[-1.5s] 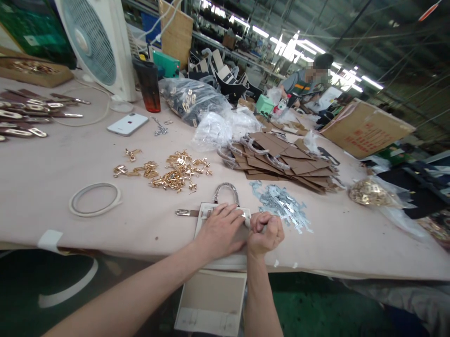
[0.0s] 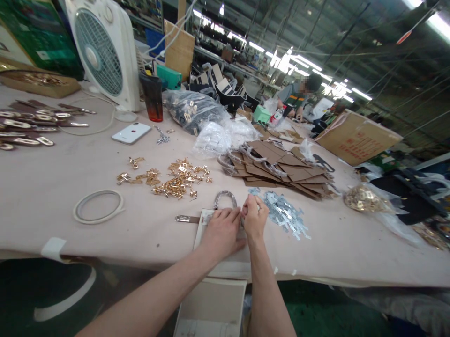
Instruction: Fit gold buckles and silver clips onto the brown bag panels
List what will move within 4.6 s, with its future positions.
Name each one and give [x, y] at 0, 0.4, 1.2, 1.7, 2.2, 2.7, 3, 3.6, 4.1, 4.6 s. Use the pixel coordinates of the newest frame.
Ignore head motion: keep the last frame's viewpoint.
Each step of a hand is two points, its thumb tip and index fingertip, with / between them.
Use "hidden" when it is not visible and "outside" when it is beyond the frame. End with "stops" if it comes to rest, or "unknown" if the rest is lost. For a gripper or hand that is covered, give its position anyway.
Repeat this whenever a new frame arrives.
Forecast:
hand tool with tape-wrapped handle: [250, 213] [254, 219] [282, 233] [245, 226] [241, 230] [235, 224] [236, 219] [237, 214] [236, 219] [236, 219]
left hand: [245, 241]/[245, 216] [247, 241]/[245, 217] [230, 225]/[238, 215] [227, 226]/[234, 222] [225, 227]/[231, 223] [225, 226]/[232, 222] [225, 227]/[231, 218] [227, 227]/[231, 220] [230, 235]/[232, 221] [230, 235]/[231, 223]
right hand: [252, 196]/[249, 211] [261, 203]/[256, 217] [307, 223]/[295, 233] [264, 213]/[254, 225] [261, 225]/[251, 234] [251, 216]/[241, 228] [252, 205]/[242, 217] [245, 192]/[240, 205] [250, 203]/[244, 218] [247, 206]/[243, 220]

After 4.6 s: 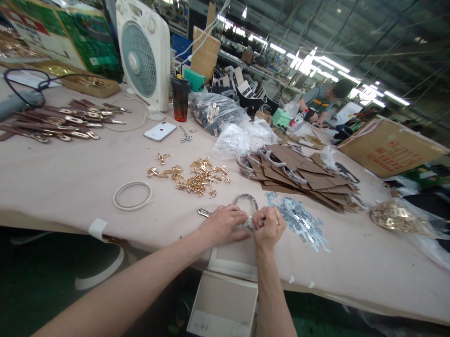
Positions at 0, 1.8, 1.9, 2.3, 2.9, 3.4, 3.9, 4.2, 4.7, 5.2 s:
hand tool with tape-wrapped handle: [258, 222] [259, 224] [258, 224] [254, 219] [258, 217] [281, 226] [265, 230] [252, 228] [253, 229] [256, 230]
beige bag panel with handle: [231, 271] [233, 272] [233, 272] [236, 276] [237, 276] [238, 277] [235, 279] [237, 277] [239, 279] [240, 281]
left hand: [249, 237]/[250, 225] [249, 233]/[248, 223] [250, 232]/[248, 224] [250, 233]/[250, 214] [252, 235]/[251, 213] [249, 241]/[251, 209] [229, 233]/[231, 212] [229, 228]/[230, 215] [227, 221]/[232, 221] [229, 214]/[229, 218]
right hand: [270, 210]/[265, 223] [275, 214]/[268, 226] [269, 212]/[263, 225] [261, 208]/[255, 221] [267, 203]/[262, 218] [304, 214]/[294, 225] [287, 214]/[278, 227] [270, 212]/[261, 223] [275, 215]/[264, 225] [279, 217]/[268, 226]

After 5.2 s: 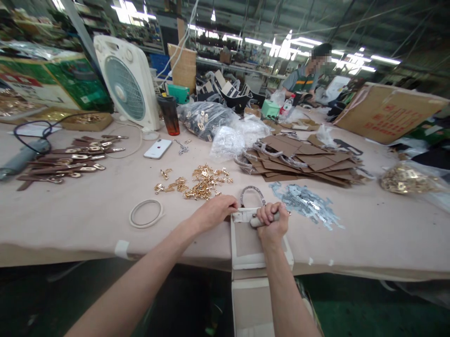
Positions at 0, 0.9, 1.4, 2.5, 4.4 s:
hand tool with tape-wrapped handle: [264, 220] [264, 221] [255, 225] [231, 211] [226, 213]
left hand: [236, 210]/[238, 214] [240, 215]/[243, 215] [239, 217]/[241, 211] [237, 226]/[238, 214] [241, 227]/[236, 218]
right hand: [282, 203]/[275, 214] [280, 204]/[273, 214] [273, 208]/[268, 220] [243, 194]/[240, 208] [236, 194]/[239, 209]

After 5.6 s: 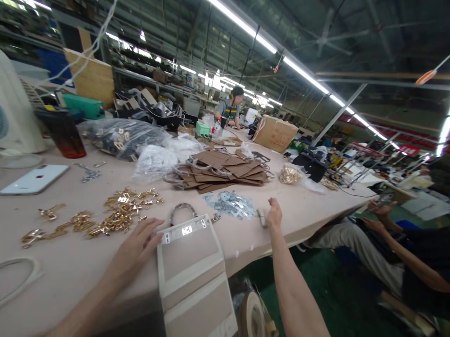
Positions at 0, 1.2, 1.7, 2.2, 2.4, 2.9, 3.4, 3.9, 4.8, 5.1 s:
long strip of cream tape: outside outside outside outside [140, 296] outside outside outside outside outside
left hand: [160, 235]/[164, 222] [112, 318]/[121, 299] outside outside [91, 321]/outside [165, 294]/[168, 300] [166, 278]/[166, 294] [167, 265]/[171, 275] [165, 261]/[170, 272] [162, 268]/[167, 243]

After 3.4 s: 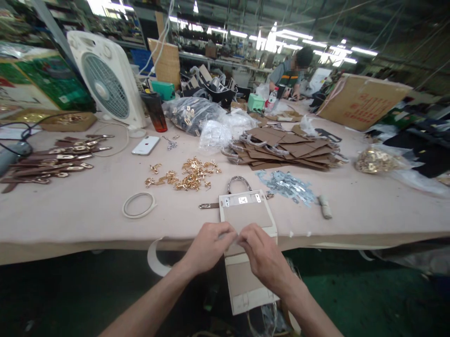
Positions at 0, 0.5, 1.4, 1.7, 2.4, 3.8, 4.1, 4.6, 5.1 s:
long strip of cream tape: [156, 261] [155, 256] [159, 252] [153, 257] [140, 276] [150, 257] [150, 256] [152, 257] [149, 261]
left hand: [233, 232]/[233, 244] [231, 223]/[232, 232] [230, 219]/[232, 229] [227, 224]/[229, 206] [225, 228]/[232, 216] [227, 225]/[233, 228] stops
right hand: [243, 245]/[240, 251] [264, 196]/[263, 199] [255, 201]/[253, 192] [252, 192]/[253, 192] [229, 227]/[225, 227] [243, 198]/[243, 202] [243, 198]/[242, 200] [243, 197]/[244, 200] [227, 200]/[227, 204]

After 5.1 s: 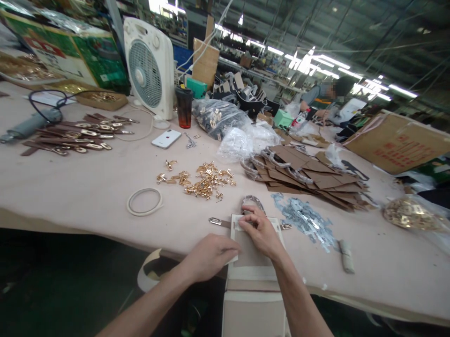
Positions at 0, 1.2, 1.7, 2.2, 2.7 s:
long strip of cream tape: [143, 280] [131, 289] [129, 283] [134, 283] [137, 289]
left hand: [238, 253]/[243, 260] [227, 272]/[238, 225] [230, 274]/[238, 249] [231, 264]/[221, 278] [231, 249]/[226, 262]
right hand: [241, 221]/[240, 226] [232, 260]/[224, 248] [234, 265]/[225, 261] [240, 266]/[234, 265] [259, 266]/[254, 266]

